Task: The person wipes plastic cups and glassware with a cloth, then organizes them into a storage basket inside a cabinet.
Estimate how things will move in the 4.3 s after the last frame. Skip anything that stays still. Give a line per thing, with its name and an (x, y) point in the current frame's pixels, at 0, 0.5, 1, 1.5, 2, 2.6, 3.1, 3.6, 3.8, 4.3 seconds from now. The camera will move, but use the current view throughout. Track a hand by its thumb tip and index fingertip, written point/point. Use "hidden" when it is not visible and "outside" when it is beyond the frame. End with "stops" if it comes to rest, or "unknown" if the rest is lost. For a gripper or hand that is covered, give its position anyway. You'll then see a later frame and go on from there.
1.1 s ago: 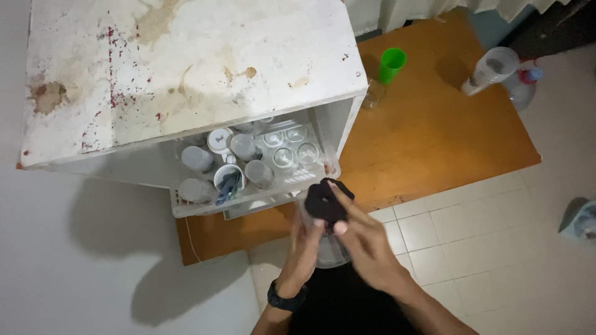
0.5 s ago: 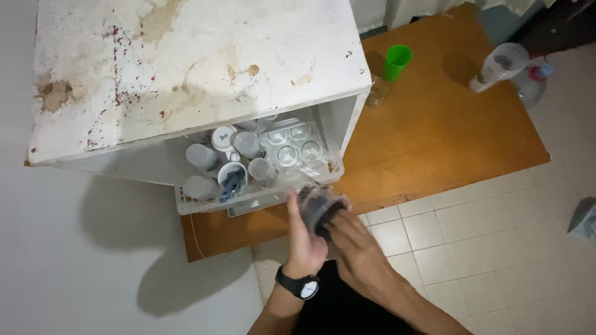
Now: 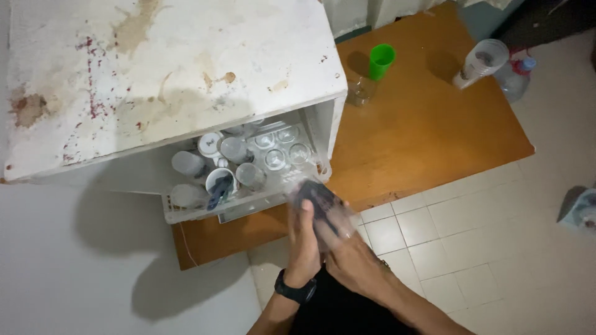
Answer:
black cloth: (318, 203) (379, 217) (373, 196) (375, 175) (369, 175) stops
clear plastic cup: (319, 207) (319, 201) (353, 242) (325, 229) (279, 210) (246, 170) stops
left hand: (304, 201)/(310, 184) (336, 198)/(312, 180) (355, 227)/(339, 221) (336, 238)/(310, 217) (252, 238)/(220, 208) (215, 202)/(202, 169) (224, 198)/(212, 169) (224, 192)/(210, 164) (223, 198)/(222, 176) (362, 178)/(361, 167)
right hand: (323, 238)/(310, 217) (391, 229)/(385, 209) (383, 182)/(376, 185) (357, 190)/(354, 184) (259, 231)/(267, 189) (220, 187)/(227, 156) (230, 188)/(231, 156) (238, 189)/(241, 160) (262, 191)/(266, 172) (382, 152)/(382, 145)

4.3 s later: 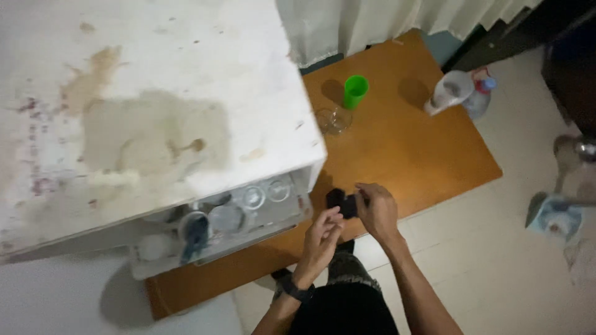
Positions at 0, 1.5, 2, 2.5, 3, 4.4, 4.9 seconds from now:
black cloth: (343, 203) (343, 203) (343, 203) (344, 211) (315, 290) (261, 306) (255, 310)
small clear drinking glass: (339, 119) (364, 166) (326, 263) (305, 284) hidden outside (241, 322)
left hand: (340, 224)/(338, 210) (336, 176)/(353, 179) (307, 249)/(319, 246) (292, 270)/(296, 259) (306, 286)/(311, 267) (249, 311)/(249, 281) (240, 280)/(268, 260)
right hand: (358, 195)/(358, 187) (366, 186)/(363, 180) (352, 242)/(354, 240) (339, 219)/(341, 213) (330, 315)/(329, 302) (267, 312)/(262, 285) (269, 308)/(261, 282)

